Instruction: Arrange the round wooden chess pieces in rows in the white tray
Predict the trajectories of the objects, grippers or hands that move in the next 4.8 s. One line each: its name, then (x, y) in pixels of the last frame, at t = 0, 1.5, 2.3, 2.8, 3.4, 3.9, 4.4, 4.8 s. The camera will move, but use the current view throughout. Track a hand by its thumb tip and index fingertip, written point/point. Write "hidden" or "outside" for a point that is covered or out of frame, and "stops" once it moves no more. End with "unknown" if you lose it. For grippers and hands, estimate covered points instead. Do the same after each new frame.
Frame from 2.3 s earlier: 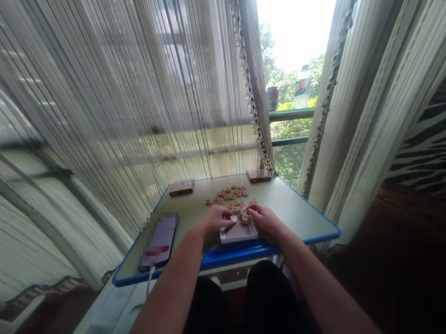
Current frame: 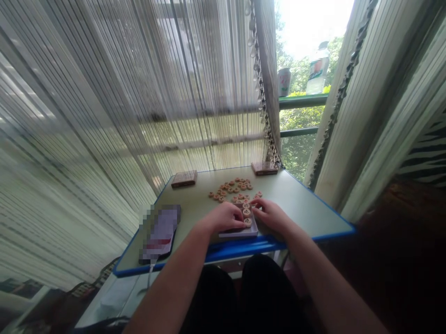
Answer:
left hand: (247, 226)/(244, 225) (241, 216)/(244, 217) (240, 211)/(243, 212) (219, 191)/(222, 190) (210, 199)/(208, 188) (213, 199)/(215, 196) (216, 198)/(215, 192) (221, 195)/(218, 193)
right hand: (253, 209)/(250, 205) (253, 209)/(250, 205) (253, 209)/(250, 205) (254, 208)/(250, 205) (254, 208)/(251, 206) (255, 207)/(251, 204) (254, 207)/(251, 204) (251, 200)/(248, 200)

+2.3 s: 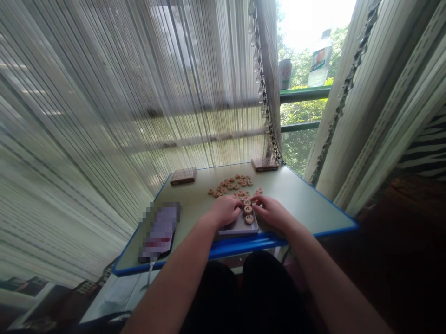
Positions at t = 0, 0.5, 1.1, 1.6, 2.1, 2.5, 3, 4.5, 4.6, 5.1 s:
round wooden chess piece: hidden hidden hidden hidden hidden hidden hidden (233, 183) (234, 183) (250, 187)
left hand: (240, 209)/(244, 210) (219, 189)/(221, 187) (209, 197)/(207, 185) (212, 197)/(214, 194) (215, 195)/(215, 190) (221, 192)/(218, 190) (212, 191)/(209, 186) (235, 185)/(234, 179) (235, 185)/(234, 179) (238, 191)/(238, 188)
right hand: (253, 206)/(250, 202) (254, 206)/(251, 202) (255, 205)/(251, 203) (255, 204)/(251, 201) (255, 204)/(251, 201) (251, 197)/(248, 198) (243, 182)/(240, 181) (234, 184)/(233, 182) (234, 185)/(233, 182) (251, 188)/(251, 186)

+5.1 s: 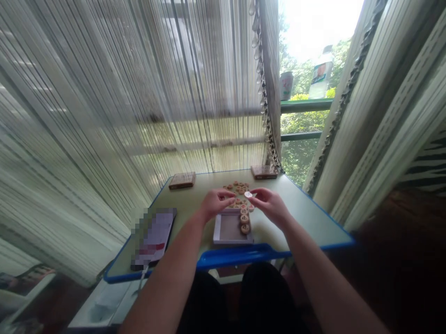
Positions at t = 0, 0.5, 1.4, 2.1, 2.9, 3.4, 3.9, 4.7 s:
round wooden chess piece: (248, 195) (246, 228) stops
left hand: (236, 199)/(236, 195) (240, 228)/(242, 227) (242, 231)/(243, 233) (237, 233)/(241, 238) (237, 229)/(243, 231) (236, 225)/(240, 226) (215, 181)/(219, 182) (219, 189)/(221, 187)
right hand: (249, 197)/(249, 194) (249, 229)/(249, 224) (249, 230)/(249, 225) (249, 229)/(248, 226) (246, 230)/(247, 225) (248, 226)/(249, 223) (242, 184)/(238, 180) (226, 188)/(226, 186)

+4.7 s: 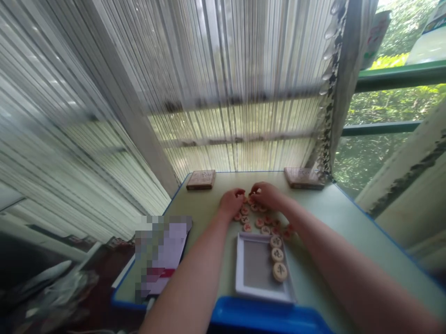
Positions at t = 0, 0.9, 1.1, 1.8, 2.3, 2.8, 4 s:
round wooden chess piece: hidden (261, 199) (275, 206) (269, 227) (260, 253) (253, 245) (269, 272)
left hand: (243, 196)/(245, 193) (261, 205)/(261, 198) (276, 215)/(275, 205) (266, 239)/(265, 220) (263, 263)/(262, 255) (257, 251)/(254, 245) (264, 274)/(267, 271)
right hand: (252, 196)/(251, 193) (265, 202)/(259, 197) (277, 213)/(273, 205) (269, 237)/(265, 223) (291, 242)/(286, 235) (280, 245)/(273, 234) (285, 256)/(277, 245)

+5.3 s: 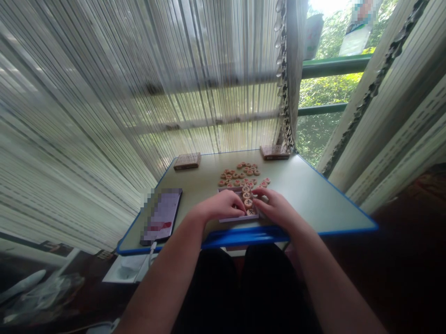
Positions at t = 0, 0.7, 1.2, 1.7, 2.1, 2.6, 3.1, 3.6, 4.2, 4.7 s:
left hand: (244, 215)/(248, 217) (244, 212)/(245, 215) (244, 210)/(245, 213) (239, 203)/(243, 204) (240, 204)/(245, 202) (241, 200)/(243, 199) (241, 200)/(243, 199) (227, 177)/(228, 175) (227, 167)/(229, 167) (228, 170)/(229, 170)
right hand: (255, 201)/(250, 194) (256, 201)/(250, 195) (255, 201)/(250, 195) (255, 201)/(250, 195) (254, 201)/(250, 195) (254, 198)/(251, 192) (254, 199)/(251, 193) (257, 191)/(252, 185) (247, 166)/(241, 165) (244, 184)/(238, 183)

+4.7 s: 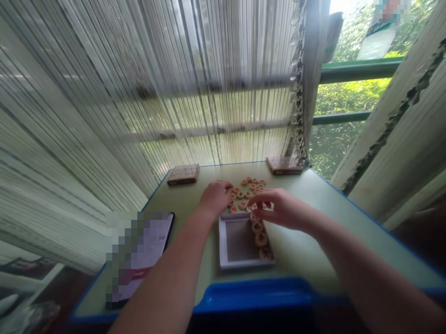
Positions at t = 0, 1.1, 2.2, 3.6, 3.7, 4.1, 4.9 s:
left hand: (233, 187)/(234, 187) (236, 197)/(236, 198) (245, 203)/(240, 202) (223, 197)/(225, 190) (220, 196)/(225, 190) (224, 191)/(232, 188) (221, 193)/(227, 189)
right hand: (256, 210)/(247, 208) (270, 256)/(260, 261) (263, 189)/(261, 185) (266, 192)/(262, 188) (264, 191)/(260, 188) (246, 197)/(240, 196) (250, 196)/(243, 193)

